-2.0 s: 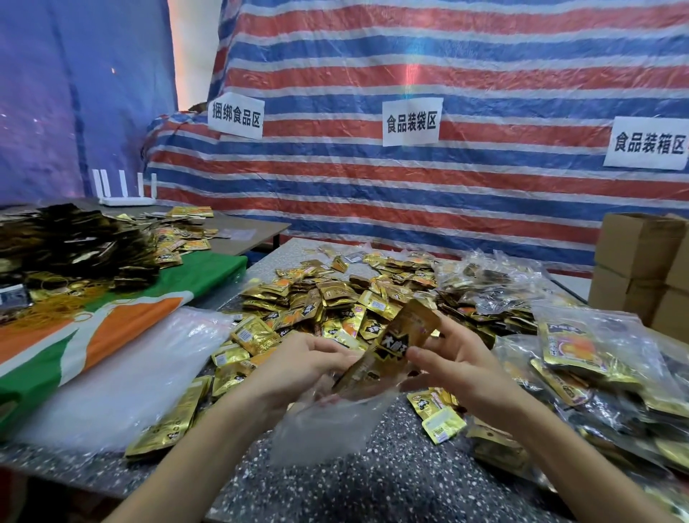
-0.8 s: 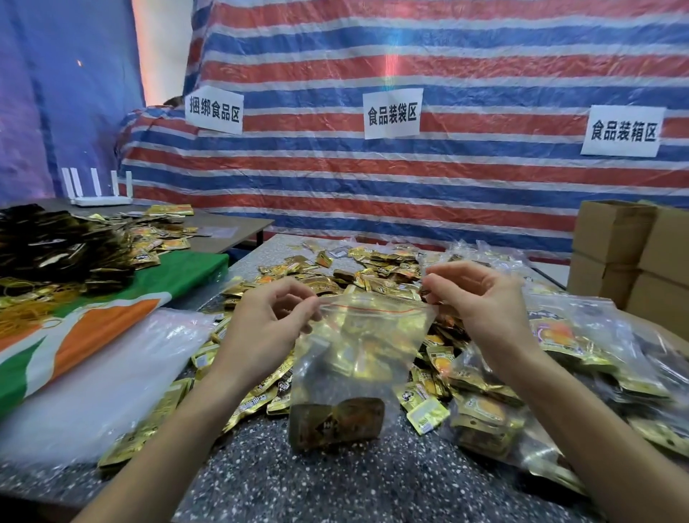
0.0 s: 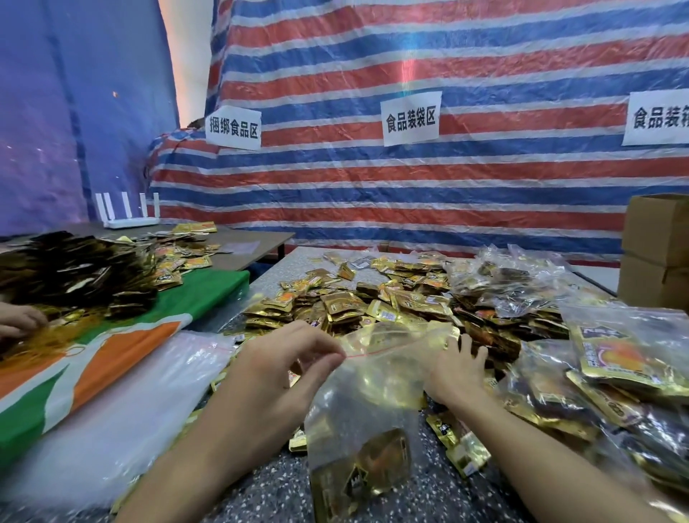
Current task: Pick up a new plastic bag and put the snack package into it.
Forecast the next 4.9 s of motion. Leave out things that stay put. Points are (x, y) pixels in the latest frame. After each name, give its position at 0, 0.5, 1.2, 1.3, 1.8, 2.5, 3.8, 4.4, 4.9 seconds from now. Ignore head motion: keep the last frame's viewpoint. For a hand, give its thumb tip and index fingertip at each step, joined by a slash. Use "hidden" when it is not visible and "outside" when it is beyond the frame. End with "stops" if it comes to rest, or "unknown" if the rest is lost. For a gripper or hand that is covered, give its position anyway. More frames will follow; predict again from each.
clear zip plastic bag: (366, 415) (358, 422) (355, 462) (353, 464) (372, 469) (356, 472) (414, 428) (381, 473) (387, 480)
gold snack packet bundle: (361, 474) (350, 486) outside outside outside outside (414, 498) outside outside
gold snack packet bundle: hidden (426, 292) (408, 308) (407, 319) (402, 304) (395, 368) (387, 431) (378, 458) (376, 475)
left hand: (341, 359)/(345, 363) (342, 364)/(348, 373) (352, 363)/(366, 369) (349, 363)/(362, 372) (370, 415)/(374, 419) (346, 352)/(363, 360) (341, 368)/(342, 366) (368, 370)/(368, 369) (373, 367)/(370, 369)
right hand: (433, 377)/(435, 364) (430, 298)/(422, 306) (423, 329)/(402, 305) (419, 337)/(398, 312) (419, 326)/(407, 305) (413, 380)/(398, 357) (474, 356)/(477, 351) (371, 372)/(366, 369) (373, 367)/(374, 371)

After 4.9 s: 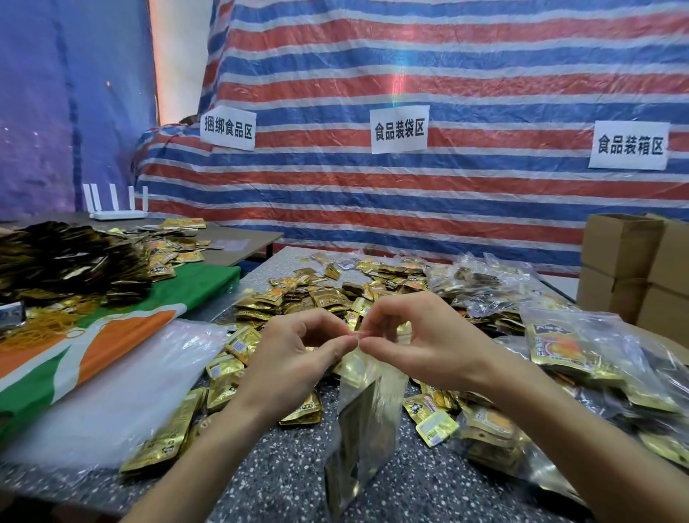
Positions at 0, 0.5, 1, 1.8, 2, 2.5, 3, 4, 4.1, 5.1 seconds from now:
clear zip plastic bag: (366, 426) (372, 425) (382, 413) (380, 430) (385, 426) (390, 410) (400, 401) (423, 415) (408, 419) (415, 404)
gold snack packet bundle: (347, 480) (356, 485) (355, 479) (359, 488) (363, 482) (363, 467) (365, 463) (372, 477) (367, 482) (400, 469)
gold snack packet bundle: (357, 423) (366, 424) (351, 416) (354, 426) (364, 427) (367, 417) (363, 409) (362, 412) (358, 414) (366, 402)
left hand: (358, 341)/(356, 343) (366, 340)/(363, 346) (337, 323)/(338, 322) (355, 342)/(360, 352) (348, 336)/(352, 348) (347, 322)/(350, 334) (332, 318)/(340, 326) (335, 324)/(344, 332) (341, 328)/(351, 336) (343, 340)/(345, 333)
right hand: (359, 341)/(359, 344) (364, 340)/(367, 346) (400, 335)/(405, 344) (349, 344)/(349, 350) (349, 338)/(357, 343) (392, 338)/(394, 344) (433, 345)/(439, 354) (426, 439)/(425, 389) (393, 482)/(395, 416) (407, 461)/(415, 436)

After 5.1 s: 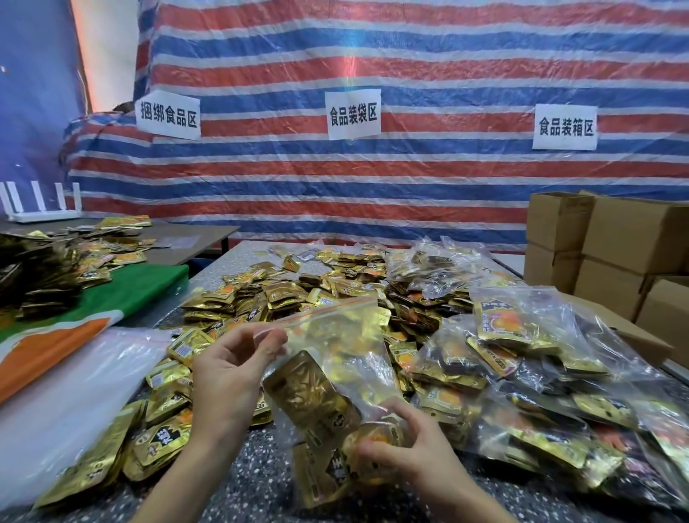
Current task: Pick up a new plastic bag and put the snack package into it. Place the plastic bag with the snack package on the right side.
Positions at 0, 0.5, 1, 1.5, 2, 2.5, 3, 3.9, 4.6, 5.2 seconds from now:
clear zip plastic bag: (336, 399) (483, 268) (531, 308) (508, 309) stops
gold snack packet bundle: (344, 462) (488, 315) hidden hidden hidden hidden hidden hidden hidden hidden
gold snack packet bundle: (308, 397) (461, 267) hidden hidden hidden hidden hidden hidden hidden hidden
clear zip plastic bag: hidden hidden hidden hidden (53, 399) (71, 398) (318, 394) (344, 353) (343, 333) (323, 347)
left hand: (280, 335)/(282, 328) (371, 364)/(377, 335) (373, 370)/(384, 353) (235, 359)/(240, 348) (70, 421)/(63, 456) (64, 382)/(65, 388) (264, 416)/(294, 406) (341, 343)/(339, 340) (304, 320)/(309, 327) (289, 322)/(295, 336)
right hand: (354, 452)/(363, 425) (493, 301)/(510, 291) (543, 317)/(586, 310) (311, 366)/(310, 339) (295, 400)/(293, 387) (304, 396)/(302, 387) (351, 342)/(322, 362) (345, 358)/(347, 367) (383, 336)/(385, 353) (353, 380)/(363, 366)

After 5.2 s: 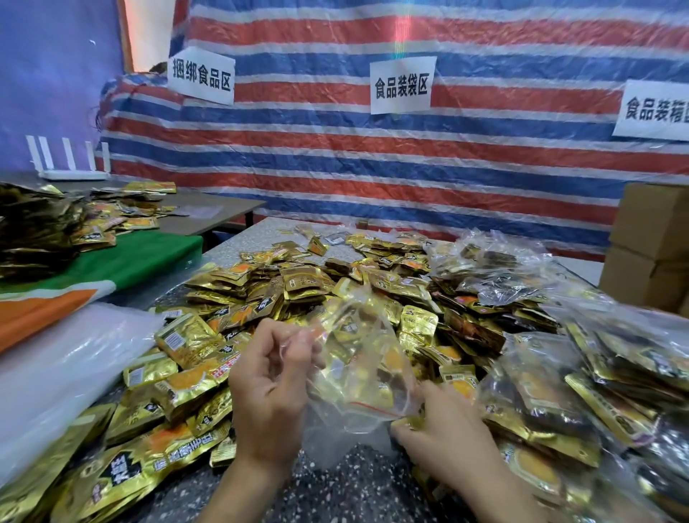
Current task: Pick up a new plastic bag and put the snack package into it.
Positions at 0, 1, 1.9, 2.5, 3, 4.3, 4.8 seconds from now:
clear zip plastic bag: (355, 377) (341, 364) (350, 411) (345, 368) (356, 326) (337, 379) (349, 386)
gold snack packet bundle: hidden hidden (385, 338) (378, 310) (372, 294) (294, 408) (302, 413)
left hand: (305, 333)/(313, 353) (295, 325)/(298, 340) (342, 329)/(348, 347) (312, 323)/(324, 309) (297, 277)/(318, 265) (268, 281)/(290, 277) (285, 288)/(305, 282)
right hand: (388, 413)/(402, 392) (388, 363)/(400, 352) (406, 347)/(388, 316) (382, 332)/(381, 301) (428, 271)/(414, 254) (393, 349)/(403, 362) (416, 228)/(413, 217)

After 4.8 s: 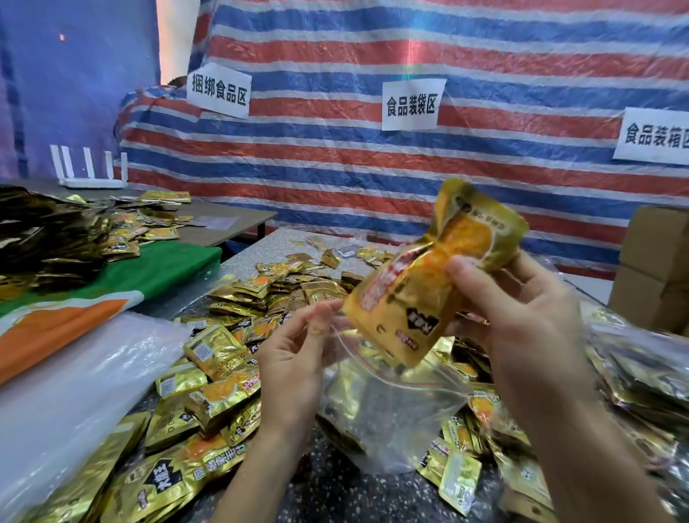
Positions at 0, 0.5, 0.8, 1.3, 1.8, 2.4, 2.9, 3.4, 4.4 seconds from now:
clear zip plastic bag: (388, 404) (377, 397) (384, 375) (399, 369) (405, 369) (390, 373) (387, 384) (411, 459) (439, 436)
gold snack packet bundle: (344, 429) (348, 431) (354, 414) (380, 421) hidden hidden hidden (378, 463) hidden
gold and orange snack packet bundle: (433, 275) (394, 415) (381, 399) (409, 399) (409, 399) (397, 406) (396, 409) (428, 464) (423, 451)
left hand: (326, 309)/(344, 303) (319, 308)/(337, 303) (315, 298)/(335, 291) (347, 308)/(359, 306) (366, 343)/(363, 333) (377, 336)/(373, 339) (372, 338)/(376, 336) (380, 351)/(375, 361) (413, 419)/(404, 377)
right hand: (461, 262)/(454, 249) (397, 384)/(388, 344) (441, 333)/(449, 293) (456, 302)/(468, 289) (462, 296)/(479, 291) (402, 313)/(409, 295) (384, 347)/(374, 323) (364, 377)/(365, 381) (411, 376)/(419, 404)

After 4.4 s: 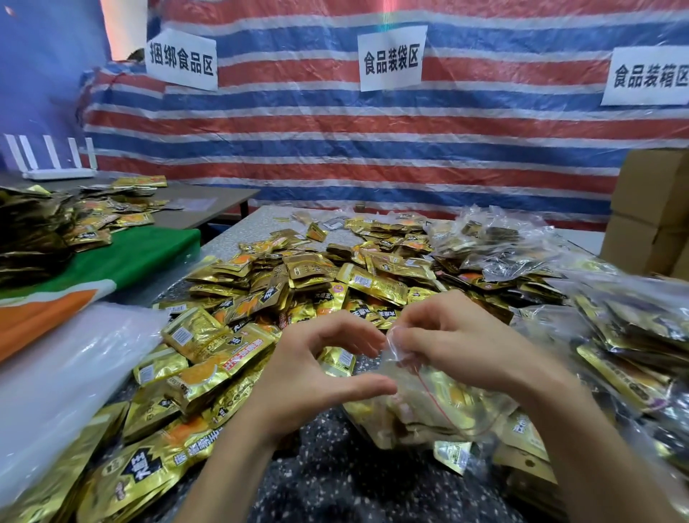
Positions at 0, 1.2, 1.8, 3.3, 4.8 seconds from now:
clear zip plastic bag: (425, 399) (381, 378) (376, 369) (358, 404) (332, 382)
gold and orange snack packet bundle: (409, 415) (384, 399) (384, 394) (346, 444) (347, 450)
left hand: (395, 384)/(385, 342) (340, 307)/(352, 309) (343, 305)/(341, 311) (306, 291)/(305, 300) (234, 268)/(250, 273)
right hand: (394, 341)/(402, 368) (336, 306)/(353, 312) (352, 316)/(355, 317) (320, 305)/(327, 308) (468, 368)/(457, 382)

